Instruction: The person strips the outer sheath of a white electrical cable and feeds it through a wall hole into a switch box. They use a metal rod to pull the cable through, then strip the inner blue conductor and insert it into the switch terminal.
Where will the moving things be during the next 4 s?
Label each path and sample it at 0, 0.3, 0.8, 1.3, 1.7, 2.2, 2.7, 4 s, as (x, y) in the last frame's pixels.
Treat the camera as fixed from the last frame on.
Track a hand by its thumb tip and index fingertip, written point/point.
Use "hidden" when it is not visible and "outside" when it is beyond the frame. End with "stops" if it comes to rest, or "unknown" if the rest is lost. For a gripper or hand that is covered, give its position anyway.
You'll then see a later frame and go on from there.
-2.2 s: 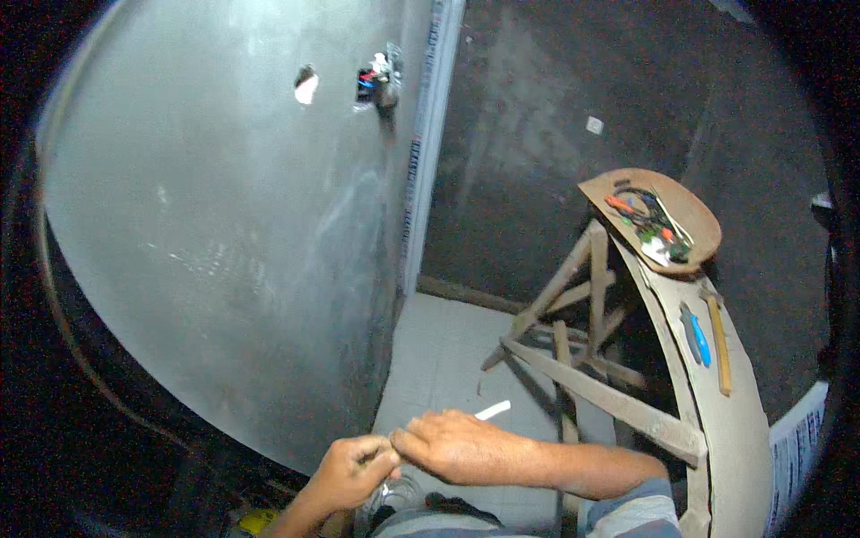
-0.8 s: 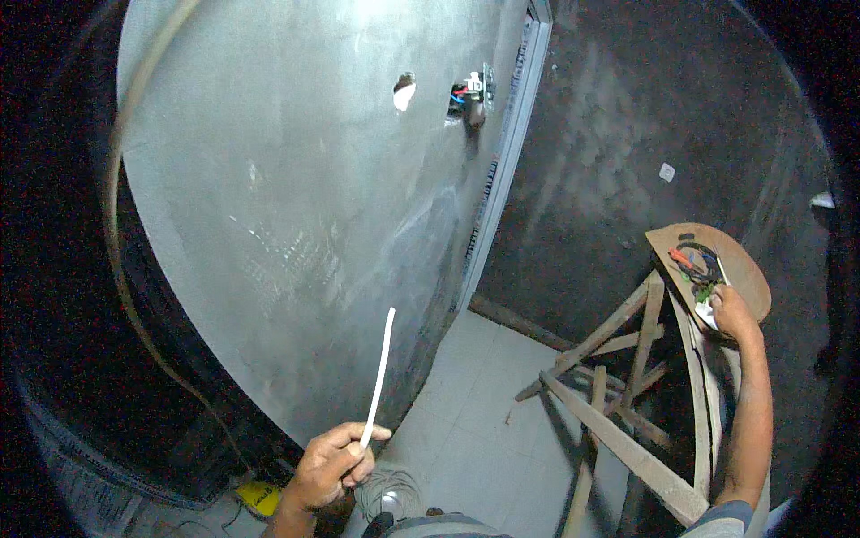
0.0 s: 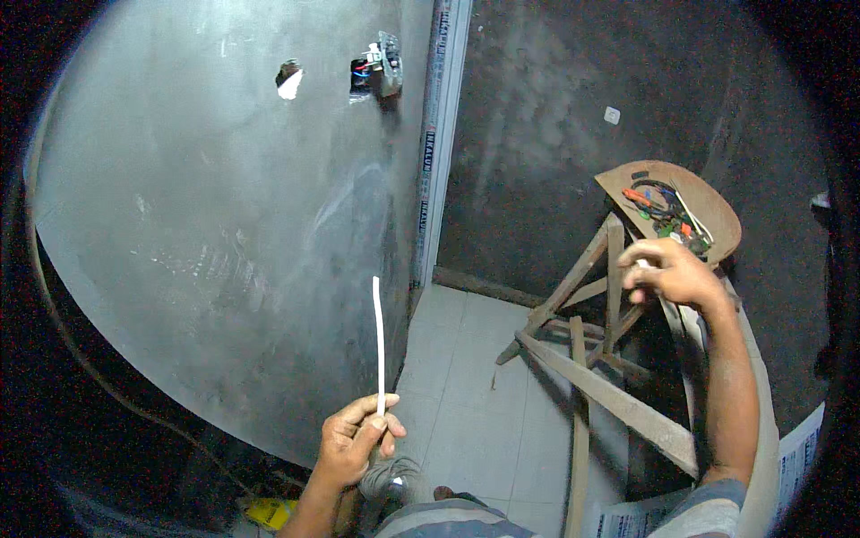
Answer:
white electrical cable with blue inner wire: (380, 350) (371, 358) (428, 363) (441, 444) (448, 432) (458, 442) (457, 457) (401, 417)
left hand: (380, 418)/(392, 398) (381, 425)/(389, 404) (335, 427)/(322, 393) outside outside outside outside (347, 353)/(357, 371)
right hand: (636, 279)/(627, 273) (511, 348)/(503, 345) (422, 416)/(410, 403) (519, 472)/(492, 471) (530, 463)/(511, 458) (545, 473)/(523, 473) (546, 485)/(515, 487) (447, 470)/(415, 453)

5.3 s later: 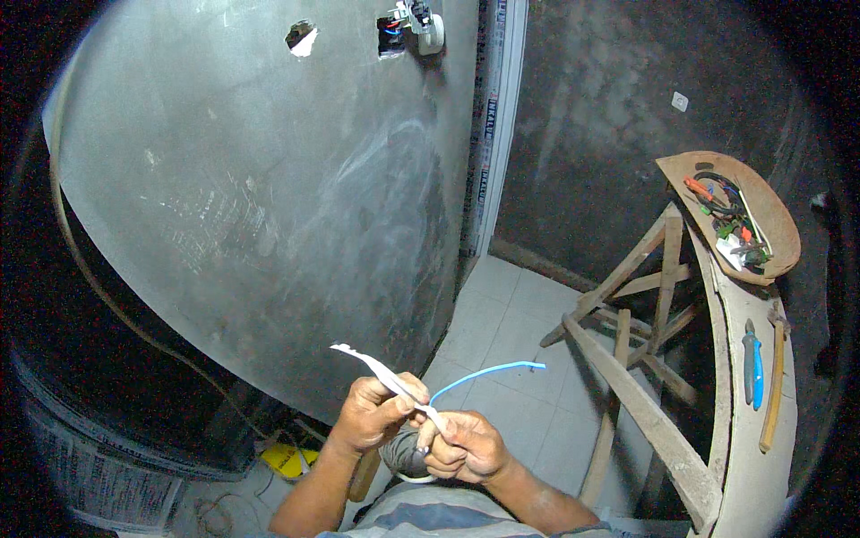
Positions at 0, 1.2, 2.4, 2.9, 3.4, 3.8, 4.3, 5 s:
white electrical cable with blue inner wire: (419, 406) (428, 419) (406, 371) (401, 385) (410, 316) (390, 171) (343, 63) (334, 43)
left hand: (408, 401)/(422, 397) (429, 381)/(426, 369) (388, 383)/(391, 372) (386, 382)/(390, 374) (396, 349)/(396, 344) (334, 239)/(351, 198) (291, 95)/(303, 72) (294, 68)/(292, 58)
right hand: (450, 422)/(421, 442) (427, 394)/(420, 402) (438, 354)/(418, 354) (394, 385)/(392, 368) (435, 293)/(433, 288) (427, 157)/(421, 144) (381, 69)/(382, 58) (374, 49)/(377, 45)

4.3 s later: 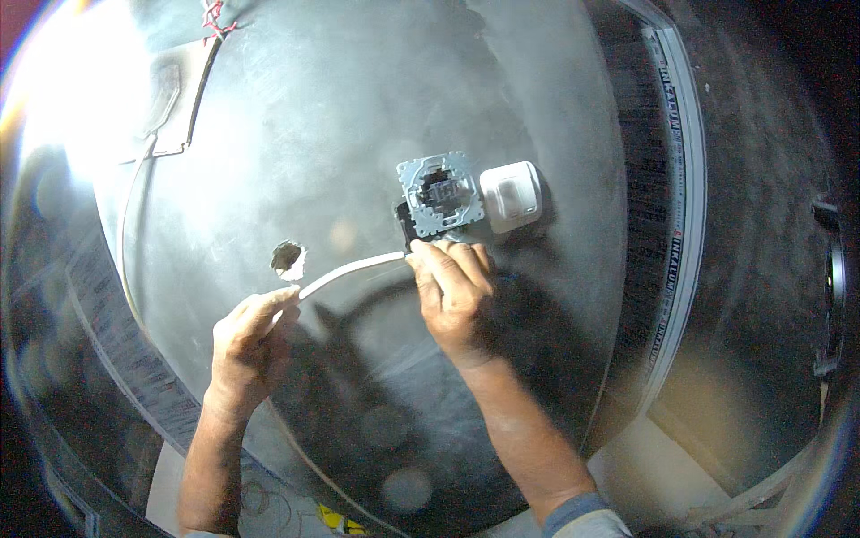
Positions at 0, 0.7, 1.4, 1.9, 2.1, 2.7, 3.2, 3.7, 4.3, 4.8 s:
white electrical cable with blue inner wire: (351, 268) (351, 232) (351, 230) (351, 229) (353, 228) (352, 223) (352, 222) (338, 222) (353, 223) (391, 350)
left hand: (286, 312)/(290, 290) (294, 277)/(287, 267) (294, 272)/(282, 269) (304, 273)/(290, 267) (304, 268)/(291, 272) (299, 266)/(292, 251) (300, 262)/(292, 255) (279, 264)/(270, 262) (308, 256)/(300, 257) (340, 384)/(340, 380)
right hand: (420, 264)/(420, 248) (425, 225)/(431, 218) (420, 222)/(437, 222) (428, 219)/(443, 222) (428, 217)/(443, 219) (431, 214)/(443, 212) (420, 217)/(437, 212) (407, 222)/(424, 216) (421, 218)/(431, 216) (453, 336)/(467, 325)

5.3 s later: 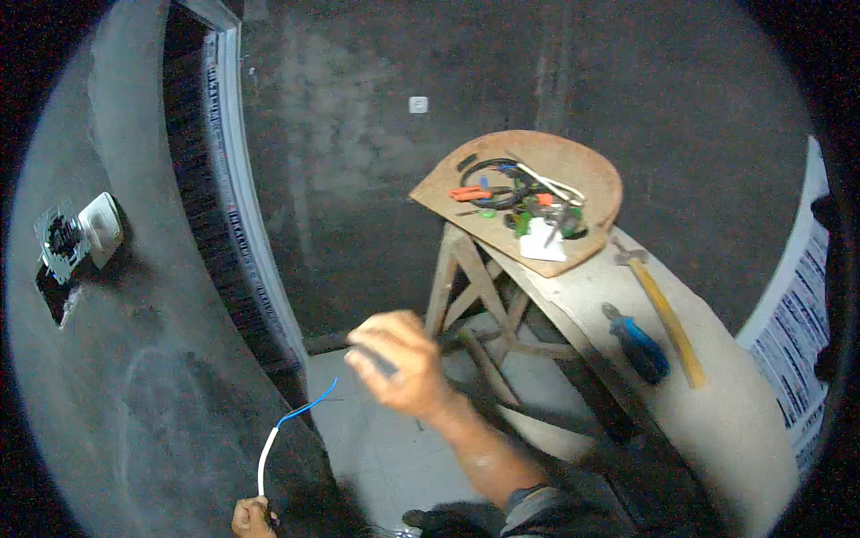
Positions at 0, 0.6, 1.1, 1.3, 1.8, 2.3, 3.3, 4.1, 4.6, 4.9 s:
white electrical cable with blue inner wire: (263, 460) (296, 447) (271, 448) (267, 455) (269, 459) (260, 457) (301, 444) (324, 441) (318, 450) (318, 453)
blue-handled cutting pliers: (636, 342) (647, 323) (351, 501) (320, 515) (316, 518) (317, 512) (333, 441) (360, 387) (358, 503) (347, 520)
left hand: (247, 498)/(258, 503) (287, 493)/(293, 497) (268, 503)/(276, 507) (266, 513)/(272, 517) (269, 521)/(274, 523) (255, 520)/(274, 529) (304, 506)/(316, 506) (329, 535)/(332, 533) (313, 520)/(318, 520) (314, 520)/(319, 520)
right hand: (355, 356)/(361, 339) (650, 330)/(667, 315) (373, 519)/(362, 495) (352, 528)/(316, 489) (350, 531)/(308, 488) (334, 523)/(315, 496) (306, 464)/(304, 454) (336, 401)/(342, 384) (373, 518)/(355, 503) (366, 532)/(331, 499)

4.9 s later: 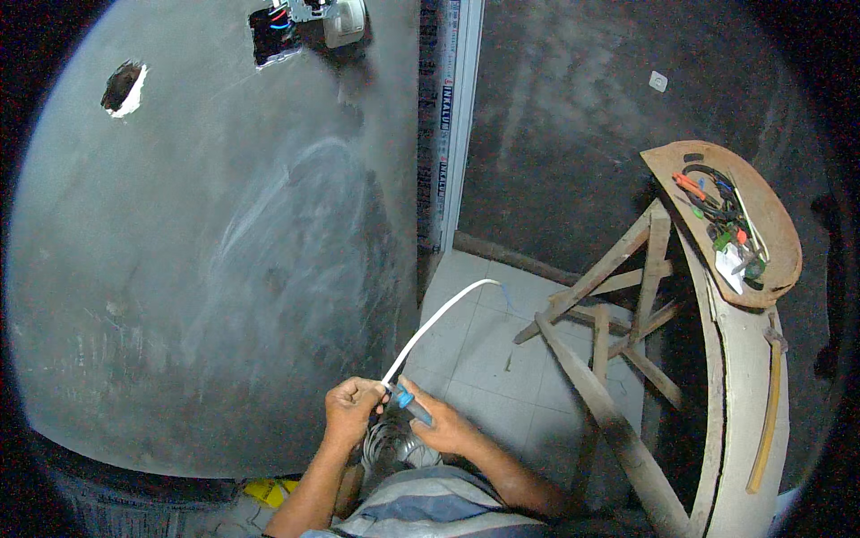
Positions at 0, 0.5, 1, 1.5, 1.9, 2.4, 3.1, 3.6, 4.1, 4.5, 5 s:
white electrical cable with blue inner wire: (425, 327) (423, 338) (411, 349) (420, 340) (403, 298) (451, 324) (384, 308) (414, 315) (426, 320) (417, 328) (410, 311)
blue-handled cutting pliers: (408, 402) (407, 401) (394, 416) (383, 430) (438, 388) (478, 339) (454, 401) (445, 384) stops
left hand: (377, 387)/(381, 389) (377, 394)/(380, 394) (394, 371)/(396, 379) (393, 361)/(389, 365) (364, 349)/(375, 360) (407, 385)/(412, 395) (384, 367)/(397, 360) (393, 382)/(403, 366) (388, 385)/(396, 364) (402, 387)/(405, 373) (405, 380)/(415, 368)
right hand: (414, 423)/(406, 376) (417, 420)/(410, 383) (397, 433)/(390, 407) (390, 446)/(384, 422) (421, 400)/(418, 384) (437, 344)/(438, 326) (449, 424)/(446, 412) (452, 408)/(447, 353) (453, 409)/(446, 351) (449, 405)/(441, 359) (458, 407)/(447, 347)

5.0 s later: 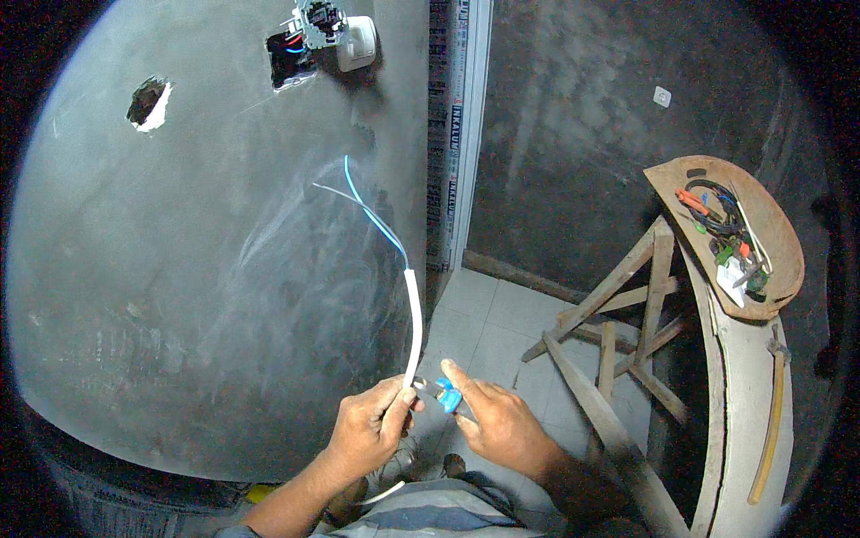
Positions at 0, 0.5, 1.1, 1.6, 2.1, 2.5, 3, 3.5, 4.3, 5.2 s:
white electrical cable with blue inner wire: (417, 327) (426, 328) (427, 328) (428, 327) (437, 330) (434, 322) (434, 325) (432, 335) (415, 370) (348, 376)
blue-handled cutting pliers: (450, 397) (450, 395) (447, 403) (448, 395) (450, 399) (446, 395) (442, 388) (443, 395) (754, 338) (751, 411)
left hand: (410, 393)/(420, 381) (412, 393)/(419, 386) (394, 394)/(416, 417) (398, 387)/(421, 402) (398, 387)/(422, 409) (391, 374)/(409, 389) (392, 374)/(407, 381) (383, 370)/(397, 400) (386, 405)/(393, 414) (305, 414)/(321, 418)
right hand: (462, 421)/(451, 362) (460, 417)/(450, 361) (445, 420)/(439, 369) (462, 419)/(453, 354) (459, 417)/(451, 363) (444, 417)/(442, 358) (444, 411)/(446, 349) (429, 406)/(433, 386) (739, 347)/(758, 342) (436, 346)/(428, 314)

